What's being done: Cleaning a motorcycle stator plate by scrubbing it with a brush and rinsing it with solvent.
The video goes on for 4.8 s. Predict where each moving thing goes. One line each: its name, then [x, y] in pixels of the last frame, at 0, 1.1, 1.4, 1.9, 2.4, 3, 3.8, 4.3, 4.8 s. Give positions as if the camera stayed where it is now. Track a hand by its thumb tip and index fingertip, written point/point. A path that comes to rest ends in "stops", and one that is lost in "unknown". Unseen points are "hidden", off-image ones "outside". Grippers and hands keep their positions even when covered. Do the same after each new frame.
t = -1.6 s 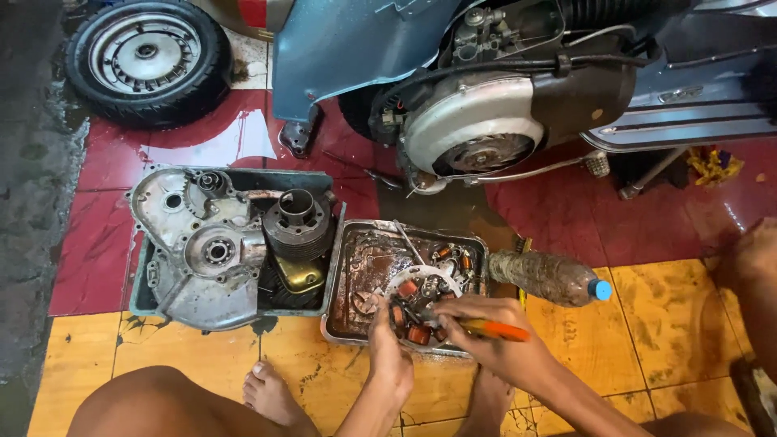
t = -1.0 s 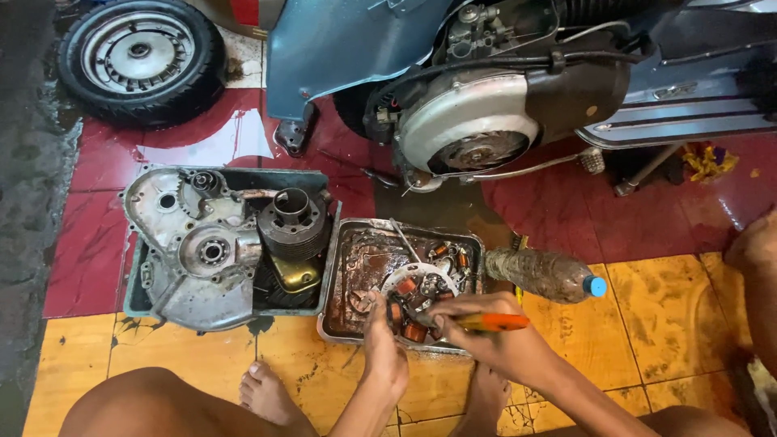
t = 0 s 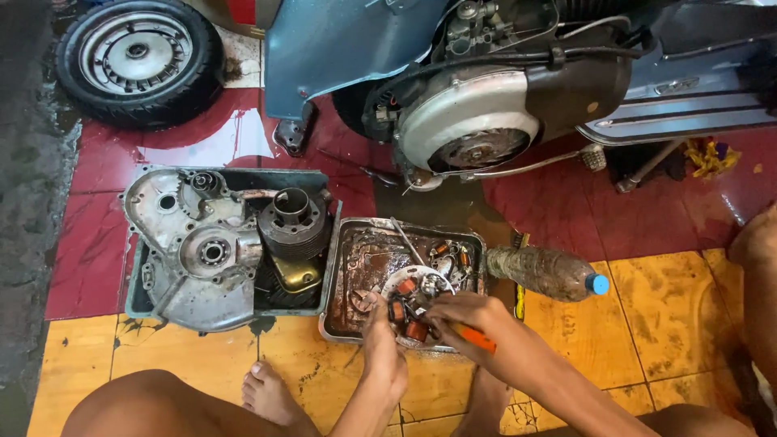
round stator plate with copper coils: [416, 303] [412, 307] [414, 309] [423, 313] [441, 333] [443, 331] [432, 327] [429, 325] [424, 322]
orange-handled paintbrush: [461, 331] [508, 281] [493, 292] [502, 286] [502, 274] [488, 279] [496, 279] [503, 277] [503, 281]
left hand: [381, 301]/[377, 306] [372, 299]/[386, 295] [372, 293]/[387, 297] [385, 291]/[392, 298] [416, 305]/[418, 301] [413, 298]/[412, 303] [402, 299]/[401, 299] [395, 289]/[403, 297] [389, 291]/[410, 300]
right hand: [435, 337]/[421, 321] [467, 287]/[457, 277] [452, 296]/[445, 288] [459, 281]/[452, 271] [475, 278]/[469, 268] [456, 286]/[449, 281] [468, 290]/[461, 280] [471, 285]/[463, 280] [471, 288]/[466, 286]

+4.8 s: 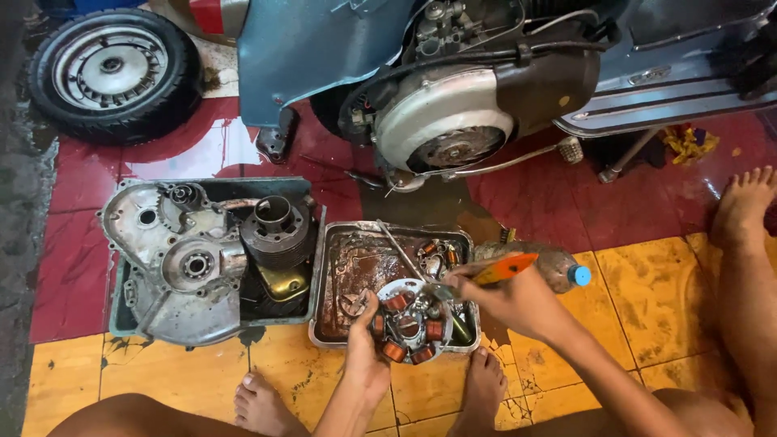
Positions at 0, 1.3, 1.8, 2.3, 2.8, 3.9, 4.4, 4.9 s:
round stator plate with copper coils: [409, 322] [392, 309] [387, 305] [380, 301] [375, 299] [367, 292] stops
orange-handled paintbrush: [484, 277] [489, 276] [490, 271] [479, 279] [477, 278] [458, 294] [438, 365] [434, 379]
left hand: [373, 293]/[396, 300] [353, 293]/[381, 290] [349, 296]/[377, 289] [341, 306]/[369, 293] [342, 311]/[367, 298] [345, 309]/[358, 300] [331, 307]/[359, 292] [323, 302]/[355, 288]
right hand: [452, 286]/[449, 284] [456, 285]/[446, 280] [456, 274]/[446, 271] [451, 278]/[443, 276] [447, 275]/[437, 271] [432, 291]/[425, 303] [424, 354]/[400, 337] [425, 364]/[394, 356]

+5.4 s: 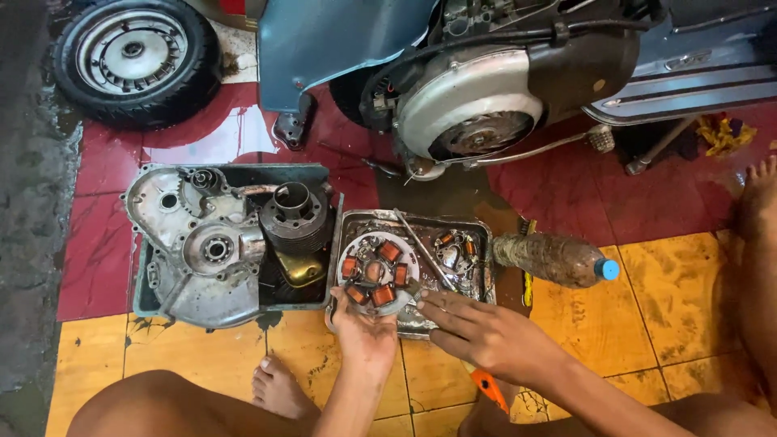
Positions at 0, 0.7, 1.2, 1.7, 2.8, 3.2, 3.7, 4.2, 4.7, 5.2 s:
round stator plate with copper coils: [376, 273] [393, 280] [449, 327] [452, 350] [417, 292] [378, 271] [365, 271] [366, 274] [376, 283] [380, 290]
orange-handled paintbrush: [463, 354] [487, 305] [476, 274] [481, 286] [491, 269] [533, 322] [467, 371] [463, 370] [492, 332] [494, 348]
left hand: [345, 287]/[354, 271] [349, 286]/[378, 271] [419, 278]/[435, 296] [438, 290]/[443, 307] [404, 289]/[407, 279] [371, 276]/[372, 268] [356, 278]/[360, 272] [362, 282]/[364, 277] [360, 288]/[367, 270] [363, 297]/[370, 283]
right hand: [452, 338]/[437, 335] [464, 309]/[442, 288] [452, 285]/[451, 281] [459, 313]/[464, 320] [468, 257]/[492, 298] [490, 301]/[487, 303] [431, 364]/[420, 341] [433, 361]/[419, 325] [460, 334]/[444, 319] [460, 357]/[442, 329]

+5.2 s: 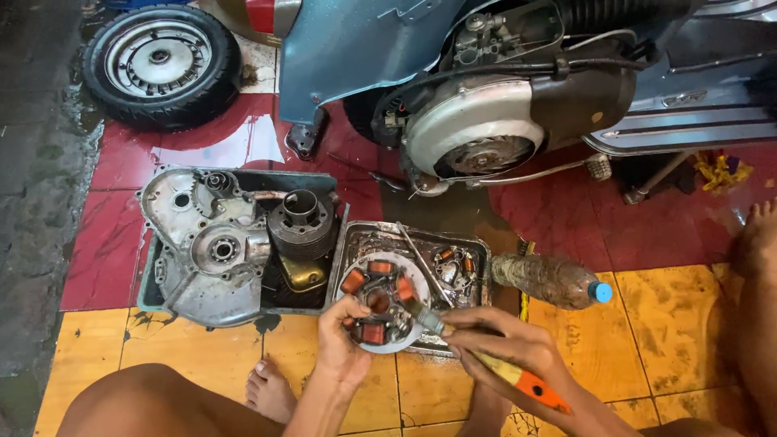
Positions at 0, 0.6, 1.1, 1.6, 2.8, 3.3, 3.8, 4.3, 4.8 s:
round stator plate with copper coils: [381, 301] [389, 309] [397, 318] [401, 323] [413, 341] [417, 346] [437, 374] [444, 383] [424, 350]
orange-handled paintbrush: [489, 359] [516, 350] [529, 336] [539, 342] [538, 336] [540, 311] [520, 328] [505, 327] [539, 329]
left hand: [365, 306]/[372, 294] [370, 319]/[364, 316] [376, 330]/[378, 311] [375, 338]/[373, 323] [391, 353]/[392, 319] [395, 354]/[397, 321] [423, 387]/[419, 364] [439, 393]/[437, 378] [412, 363]/[429, 323]
right hand: [457, 367]/[440, 339] [476, 350]/[460, 332] [493, 339]/[475, 321] [496, 345]/[476, 331] [496, 340]/[475, 324] [495, 316]/[484, 301] [485, 340]/[462, 327] [475, 339]/[451, 338] [503, 347]/[482, 340]

